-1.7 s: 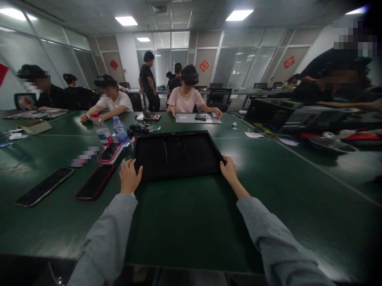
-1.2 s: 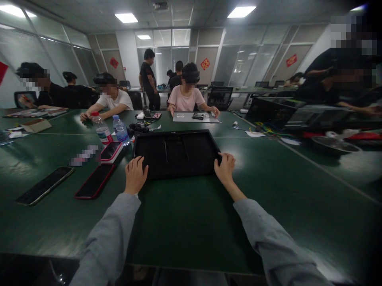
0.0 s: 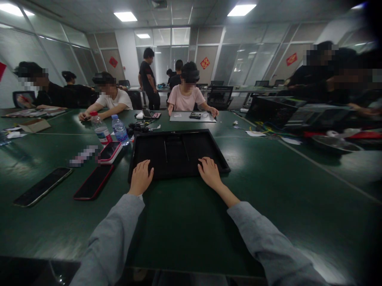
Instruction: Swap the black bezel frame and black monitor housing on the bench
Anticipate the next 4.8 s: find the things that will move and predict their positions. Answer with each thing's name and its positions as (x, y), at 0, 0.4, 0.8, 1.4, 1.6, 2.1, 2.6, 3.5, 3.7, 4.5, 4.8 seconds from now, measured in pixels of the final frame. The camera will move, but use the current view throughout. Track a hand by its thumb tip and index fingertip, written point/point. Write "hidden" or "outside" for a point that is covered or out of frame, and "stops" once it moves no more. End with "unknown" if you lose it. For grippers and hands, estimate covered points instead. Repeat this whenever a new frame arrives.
left hand: (152, 168)/(151, 161) (152, 169)/(150, 159) (153, 169)/(153, 163) (151, 168)/(153, 164) (143, 165)/(146, 160) (134, 164)/(131, 159) (134, 164)/(131, 160) (134, 164)/(132, 161) (134, 164)/(132, 161) (159, 171)/(160, 163) (162, 172)/(163, 164)

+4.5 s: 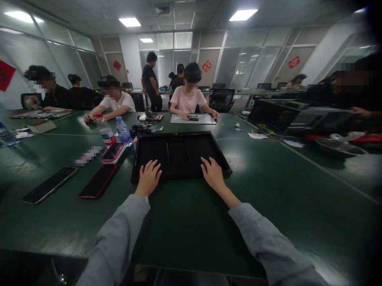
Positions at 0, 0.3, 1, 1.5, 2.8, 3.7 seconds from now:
left hand: (160, 171)/(162, 164) (163, 172)/(164, 164) (163, 173)/(165, 164) (172, 172)/(171, 162) (141, 168)/(136, 161) (136, 168)/(134, 164)
right hand: (203, 166)/(202, 158) (197, 168)/(196, 161) (198, 168)/(196, 161) (186, 172)/(188, 162) (210, 166)/(217, 156) (223, 165)/(225, 157)

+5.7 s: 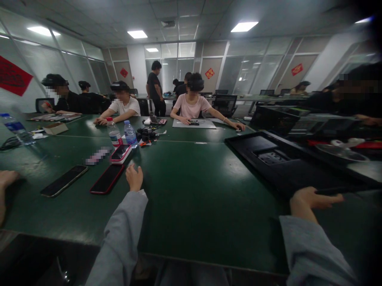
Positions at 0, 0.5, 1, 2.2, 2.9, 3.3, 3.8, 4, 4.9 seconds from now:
black bezel frame: hidden hidden hidden (181, 157) (183, 160) (182, 164) (182, 163) (182, 163) (190, 156)
left hand: (139, 167)/(134, 164) (139, 167)/(135, 164) (140, 167)/(135, 164) (139, 167)/(141, 168) (142, 169)/(140, 165) (143, 171)/(141, 168) (142, 171)/(141, 169) (141, 171)/(140, 168) (137, 164)/(135, 158)

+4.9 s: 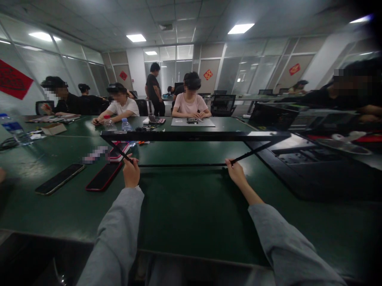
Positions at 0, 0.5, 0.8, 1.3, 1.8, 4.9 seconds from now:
black bezel frame: (189, 152) (186, 148) (186, 149) (186, 149) (184, 144) (178, 150)
left hand: (134, 160)/(132, 155) (136, 161)/(134, 155) (139, 163)/(135, 157) (138, 163)/(135, 157) (138, 161)/(134, 158) (155, 168)/(151, 167)

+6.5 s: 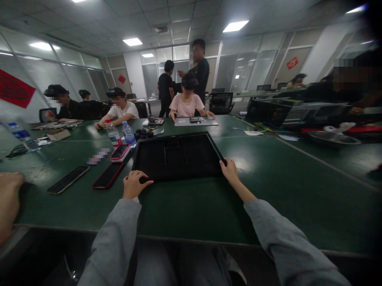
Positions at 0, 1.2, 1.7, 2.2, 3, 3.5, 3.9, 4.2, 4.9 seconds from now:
left hand: (152, 181)/(147, 179) (140, 163)/(138, 162) (140, 163)/(138, 162) (140, 163)/(137, 162) (140, 163)/(137, 161) (141, 163)/(137, 159) (142, 162)/(138, 158) (149, 161)/(148, 155) (160, 165)/(157, 159)
right hand: (221, 162)/(220, 160) (221, 159)/(221, 156) (221, 158)/(221, 156) (222, 157)/(221, 156) (222, 158)/(221, 156) (221, 157)/(220, 155) (222, 157)/(219, 156) (221, 157)/(221, 155) (210, 158)/(211, 151)

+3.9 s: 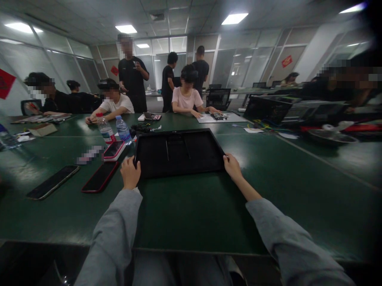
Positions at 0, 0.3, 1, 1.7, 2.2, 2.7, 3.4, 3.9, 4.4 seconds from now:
left hand: (138, 162)/(134, 156) (146, 161)/(145, 154) (159, 164)/(156, 158) (174, 166)/(176, 160) (174, 165)/(175, 160) (157, 166)/(158, 161) (135, 165)/(132, 161) stops
right hand: (225, 156)/(222, 154) (224, 156)/(224, 154) (212, 157)/(214, 150) (177, 165)/(176, 158) (177, 165)/(176, 158) (208, 162)/(208, 155) (225, 161)/(225, 155) stops

